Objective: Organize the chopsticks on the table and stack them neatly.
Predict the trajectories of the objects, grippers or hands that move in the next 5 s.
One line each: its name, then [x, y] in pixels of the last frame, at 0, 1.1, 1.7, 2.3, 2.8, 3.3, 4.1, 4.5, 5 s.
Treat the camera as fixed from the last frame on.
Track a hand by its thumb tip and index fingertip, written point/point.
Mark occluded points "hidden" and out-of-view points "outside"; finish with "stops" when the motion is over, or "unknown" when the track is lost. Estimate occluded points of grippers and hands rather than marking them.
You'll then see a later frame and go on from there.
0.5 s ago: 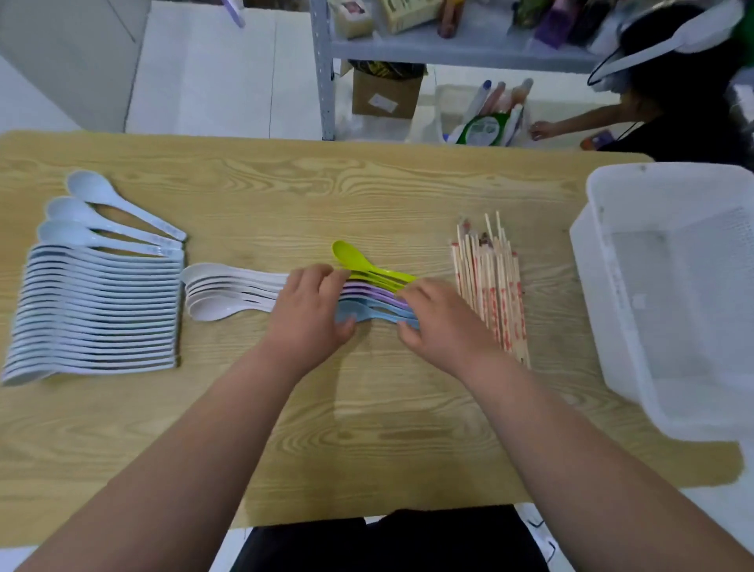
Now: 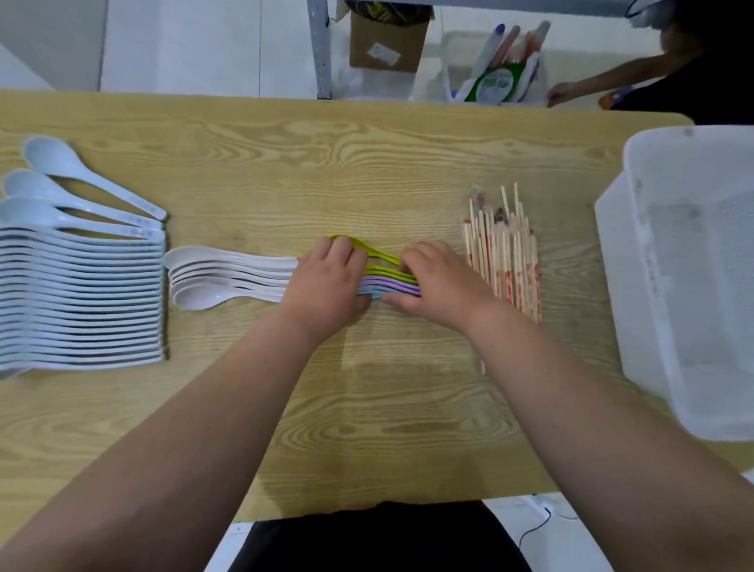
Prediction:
left hand: [361, 303]/[349, 271] [375, 286]/[371, 251] [367, 282]/[362, 255] [363, 287]/[360, 259] [375, 288]/[358, 260] [376, 295]/[361, 241] [302, 347]/[297, 307] [184, 320]/[185, 282] [209, 306]/[199, 239]
right hand: [385, 294]/[408, 274] [389, 288]/[389, 246] [391, 284]/[401, 247] [396, 279]/[402, 245] [395, 283]/[399, 245] [392, 288]/[395, 238] [349, 341]/[339, 306] [256, 332]/[259, 301] [241, 308]/[251, 256]

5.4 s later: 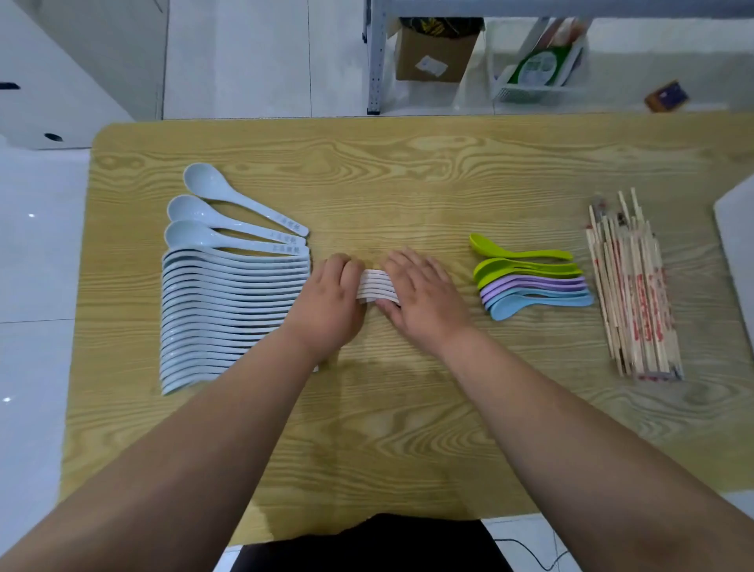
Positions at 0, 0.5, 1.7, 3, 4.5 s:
stack of small white spoons: [375, 285] [386, 291] [371, 304] [302, 321] [302, 321]
left hand: [358, 298]/[357, 267] [367, 305]/[369, 269] [367, 318]/[359, 263] [251, 379]/[238, 317] [253, 374]/[237, 314]
right hand: [380, 297]/[390, 265] [386, 301]/[395, 268] [385, 311]/[392, 262] [250, 206]/[237, 193] [248, 242]/[240, 224]

